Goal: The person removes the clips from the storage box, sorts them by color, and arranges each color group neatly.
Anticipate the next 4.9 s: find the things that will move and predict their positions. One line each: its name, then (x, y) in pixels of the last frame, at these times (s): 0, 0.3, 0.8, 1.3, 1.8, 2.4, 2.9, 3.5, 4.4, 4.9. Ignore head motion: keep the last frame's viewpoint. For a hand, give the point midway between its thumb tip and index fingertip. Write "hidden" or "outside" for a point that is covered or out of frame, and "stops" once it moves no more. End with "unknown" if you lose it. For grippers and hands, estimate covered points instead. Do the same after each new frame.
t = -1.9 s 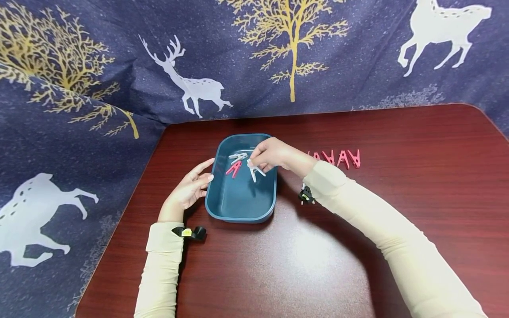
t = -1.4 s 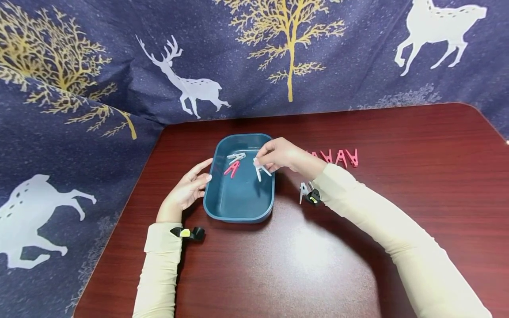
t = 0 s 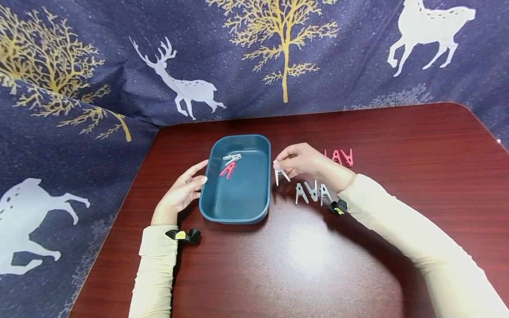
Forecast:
white plastic clothespin: (279, 172) (290, 173) (305, 174) (320, 176) (331, 182) (350, 186) (358, 189) stops
right hand: (275, 165) (286, 166) (301, 167) (316, 170) (327, 176) (346, 180) (356, 183) stops

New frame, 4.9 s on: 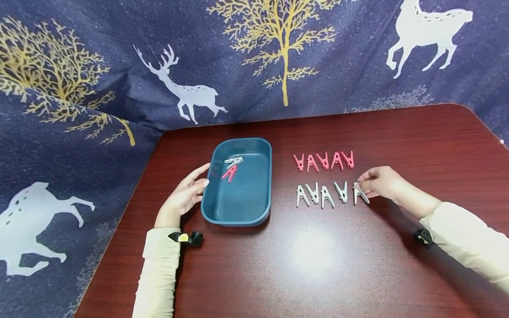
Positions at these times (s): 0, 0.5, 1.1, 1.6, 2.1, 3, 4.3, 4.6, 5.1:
right hand: (357, 186) (358, 186) (357, 177) (347, 163) (334, 155) (304, 141) (251, 148) (242, 152) (234, 156)

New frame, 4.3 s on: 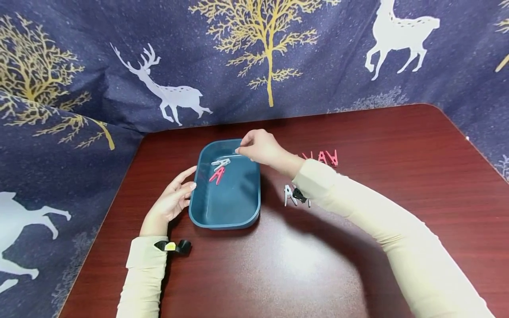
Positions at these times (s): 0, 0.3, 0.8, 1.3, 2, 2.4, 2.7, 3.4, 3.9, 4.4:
right hand: (237, 149) (228, 153) (221, 157) (216, 164) (220, 173) (220, 171) (219, 170) (217, 177) (217, 179) (221, 181)

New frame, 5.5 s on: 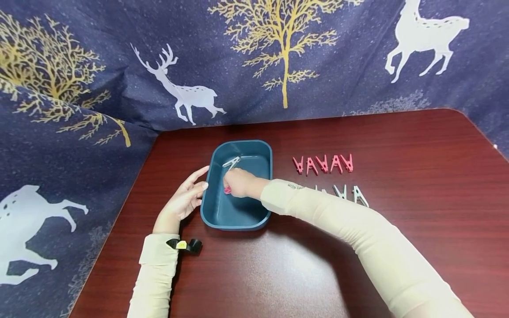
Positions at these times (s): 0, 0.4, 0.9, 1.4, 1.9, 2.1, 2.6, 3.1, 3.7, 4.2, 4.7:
pink plastic clothespin: (228, 190) (229, 188) (234, 182) (239, 171) (248, 165) (252, 164) (265, 161) (280, 157) (302, 151) (320, 148) (337, 149)
right hand: (230, 193) (232, 190) (230, 183) (236, 172) (243, 165) (247, 163) (262, 160) (277, 155) (300, 147) (319, 144) (336, 145)

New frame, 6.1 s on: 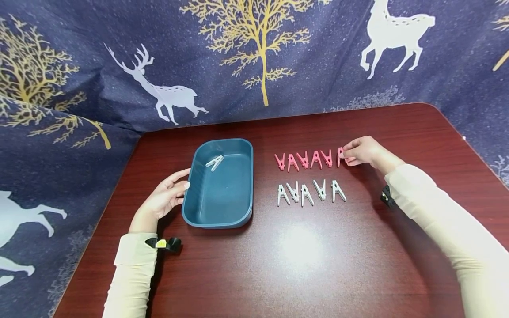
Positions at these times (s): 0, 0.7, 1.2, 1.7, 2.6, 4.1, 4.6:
right hand: (342, 153) (341, 155) (341, 146) (327, 131) (270, 126) (207, 154) (208, 161)

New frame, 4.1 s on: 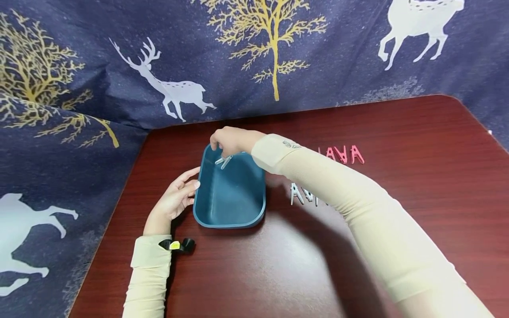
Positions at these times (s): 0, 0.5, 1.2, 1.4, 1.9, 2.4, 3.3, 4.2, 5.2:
white plastic clothespin: (224, 161) (224, 161) (225, 166) (225, 167) (227, 166) (230, 169) (229, 163) (231, 157) (242, 155)
right hand: (216, 152) (217, 159) (225, 164) (227, 166) (231, 166) (234, 168) (231, 167) (233, 161) (244, 159)

